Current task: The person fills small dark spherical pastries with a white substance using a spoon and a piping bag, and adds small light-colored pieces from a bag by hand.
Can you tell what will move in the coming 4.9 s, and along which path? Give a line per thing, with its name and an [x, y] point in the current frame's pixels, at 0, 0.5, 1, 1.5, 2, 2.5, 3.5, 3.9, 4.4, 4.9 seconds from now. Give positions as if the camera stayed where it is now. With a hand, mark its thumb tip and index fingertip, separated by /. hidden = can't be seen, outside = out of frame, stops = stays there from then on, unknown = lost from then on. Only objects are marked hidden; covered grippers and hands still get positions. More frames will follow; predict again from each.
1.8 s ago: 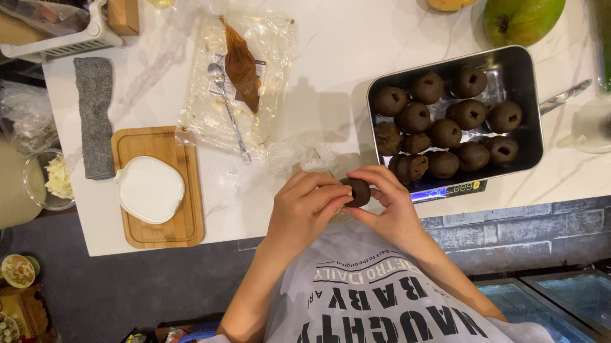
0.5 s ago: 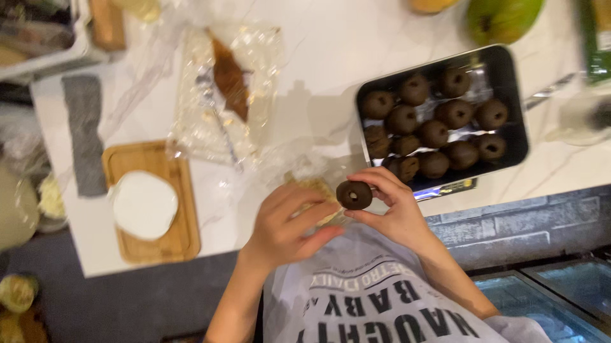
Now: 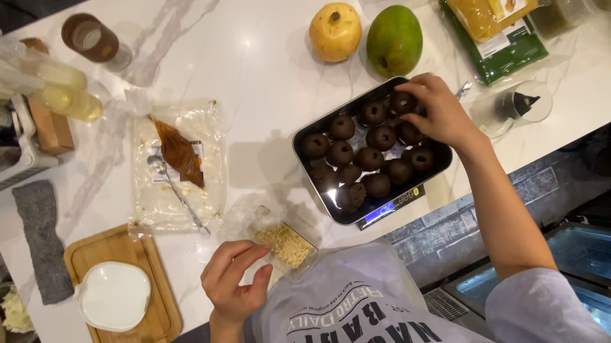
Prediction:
dark round pastry: [411, 131] [413, 132] [422, 125] [346, 212] [330, 218] [331, 218] [317, 227] [316, 227] [315, 224] [315, 223]
left hand: [271, 258]/[263, 247] [263, 245]/[261, 237] [287, 245]/[286, 238] [306, 243]/[300, 237] [303, 245]/[302, 238] [308, 245]/[304, 241] [315, 242]/[308, 229] [307, 250]/[309, 238] [306, 254]/[311, 233] [308, 256]/[308, 234]
right hand: [407, 115]/[402, 84] [409, 146]/[416, 119] [424, 140]/[434, 111] [354, 235]/[340, 195] [334, 245]/[322, 203] [334, 243]/[323, 202] [320, 247]/[310, 211] [316, 251]/[309, 212] [314, 244]/[310, 209] [315, 242]/[311, 207]

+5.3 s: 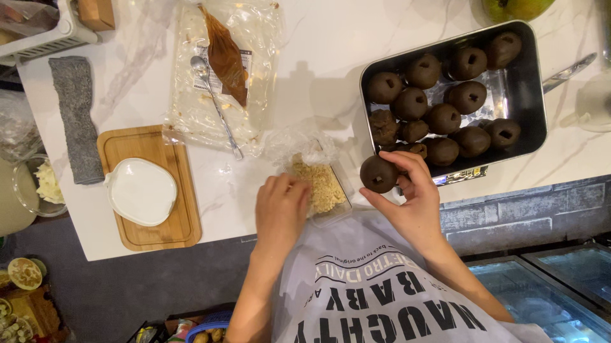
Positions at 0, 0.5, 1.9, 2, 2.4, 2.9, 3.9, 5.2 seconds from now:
dark round pastry: [379, 173] [377, 176] [519, 98] [510, 99] [504, 99] stops
dark round pastry: [504, 132] [504, 132] [504, 132] [504, 132] [504, 132] [515, 146] [380, 190] [513, 134]
left hand: [304, 191]/[305, 180] [323, 202]/[331, 193] [323, 205]/[323, 201] [322, 206]/[326, 195] [320, 206]/[322, 201] [326, 207]/[332, 195] [359, 205]/[373, 193] [383, 208]/[402, 194]
right hand: [364, 191]/[380, 155] [363, 193]/[379, 156] [508, 115]/[549, 74] [502, 116]/[529, 72] [506, 150]/[516, 129] [499, 165]/[520, 132] [373, 211]/[371, 171] [508, 156]/[514, 121]

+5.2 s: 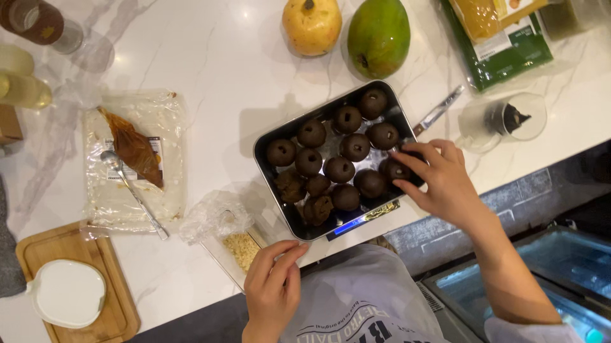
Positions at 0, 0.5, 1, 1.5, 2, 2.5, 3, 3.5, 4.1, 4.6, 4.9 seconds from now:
dark round pastry: [369, 182] [369, 182] [382, 182] [335, 224] [290, 250] [282, 260] [276, 263] [354, 204] [362, 192] [358, 191] [355, 191]
dark round pastry: [346, 197] [346, 197] [346, 197] [346, 197] [346, 197] [346, 197] [346, 197] [346, 197] [346, 197] [346, 197] [340, 208]
long metal spoon: [134, 193] [134, 193] [134, 193] [143, 184] [100, 195] outside outside outside outside outside outside
left hand: [293, 261]/[303, 246] [288, 253]/[297, 241] [284, 253]/[292, 242] [131, 194]/[129, 196] [98, 202]/[95, 197] outside [247, 337]/outside outside outside outside/[150, 342] outside
right hand: [399, 186]/[394, 156] [385, 184]/[374, 163] [387, 203]/[379, 170] [334, 251]/[320, 208] [285, 286]/[276, 225] [277, 294]/[271, 237] [273, 292]/[264, 238] [340, 218]/[355, 184] [364, 211]/[360, 180] [349, 223]/[332, 201] [349, 224]/[325, 200]

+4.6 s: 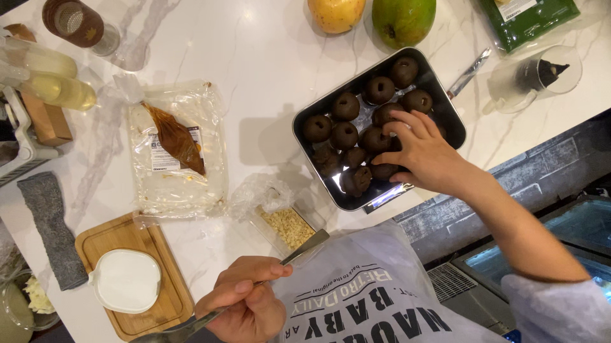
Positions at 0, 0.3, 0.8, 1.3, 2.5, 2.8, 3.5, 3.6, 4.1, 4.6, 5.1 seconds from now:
dark round pastry: [384, 170] [382, 170] [406, 186] [389, 214] [351, 200] [345, 204] [342, 205] [342, 205] [331, 209] [323, 217] [324, 212]
long metal spoon: [250, 288] [243, 292] [249, 300] [339, 290] [170, 171] [170, 171] [170, 171] [170, 171] [170, 171] [170, 171] [171, 163]
clear bagged container of chopped nuts: [285, 225] [285, 225] [285, 225] [285, 225] [285, 225] [290, 221] [290, 222] [289, 222] [273, 220] stops
left hand: [262, 285]/[240, 280] [251, 290]/[232, 284] [267, 292]/[252, 282] [358, 280]/[349, 286] [271, 212]/[269, 210] [276, 211]/[274, 212] [271, 217]/[275, 206] [272, 217]/[275, 209] [291, 236]/[294, 224] [307, 237]/[304, 230] [180, 165]/[173, 171]
right hand: [394, 182]/[376, 161] [393, 184]/[367, 164] [424, 208]/[392, 166] [417, 240]/[371, 195] [355, 227]/[336, 180] [350, 229]/[332, 183] [346, 230]/[329, 185] [345, 230]/[329, 185] [335, 236]/[317, 189] [326, 245]/[307, 199] [327, 239]/[310, 192]

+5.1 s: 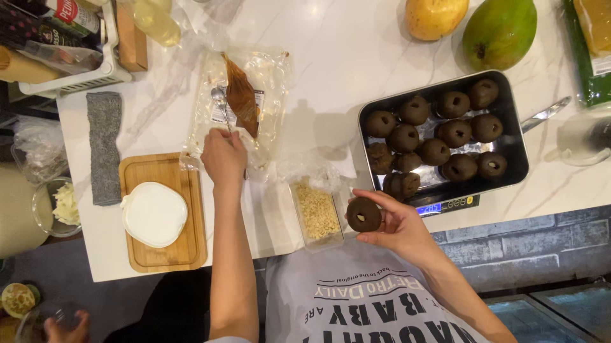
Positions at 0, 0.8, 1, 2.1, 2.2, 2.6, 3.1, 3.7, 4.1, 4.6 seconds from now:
dark round pastry: [364, 214] [376, 207] [377, 209] [378, 211] [387, 210] [427, 190] [421, 191] stops
dark round pastry: [433, 152] [433, 152] [433, 152] [433, 152] [433, 152] [433, 152] [433, 152] [433, 152] [450, 154] [435, 152]
long metal spoon: [229, 129] [289, 228] [301, 229] [305, 271] [297, 265] [296, 253] [297, 250] [340, 213] [413, 181] [394, 175]
left hand: [236, 133]/[227, 137] [300, 226]/[300, 220] [319, 226]/[320, 225] [315, 274]/[308, 270] [294, 280]/[283, 280] [268, 268]/[259, 259] [271, 262]/[265, 254] [326, 224]/[320, 215] [399, 187]/[403, 180] [381, 179]/[381, 169]
right hand: [360, 241]/[355, 192] [365, 235]/[370, 179] [367, 235]/[372, 179] [371, 238]/[378, 185] [382, 234]/[390, 187] [422, 207]/[434, 172] [429, 191]/[437, 156] [424, 180]/[428, 152] [437, 178]/[437, 146] [428, 174]/[417, 146]

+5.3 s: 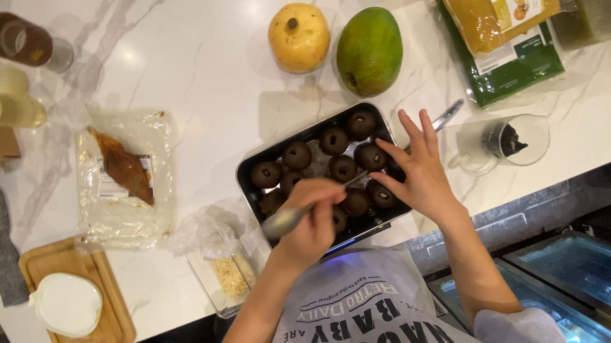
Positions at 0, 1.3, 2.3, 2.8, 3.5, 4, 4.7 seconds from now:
long metal spoon: [313, 203] [372, 190] [373, 185] [369, 181] [346, 195] [365, 183] [340, 227]
left hand: [327, 192]/[336, 189] [375, 181]/[385, 166] [370, 179]/[386, 163] [369, 174]/[380, 160] [356, 182]/[364, 177] [368, 173]/[377, 162] [355, 216]/[357, 214]
right hand: [375, 177]/[378, 145] [374, 179]/[372, 146] [385, 187]/[390, 157] [373, 178]/[376, 155] [372, 179]/[376, 155] [372, 178]/[375, 154] [389, 212]/[392, 179]

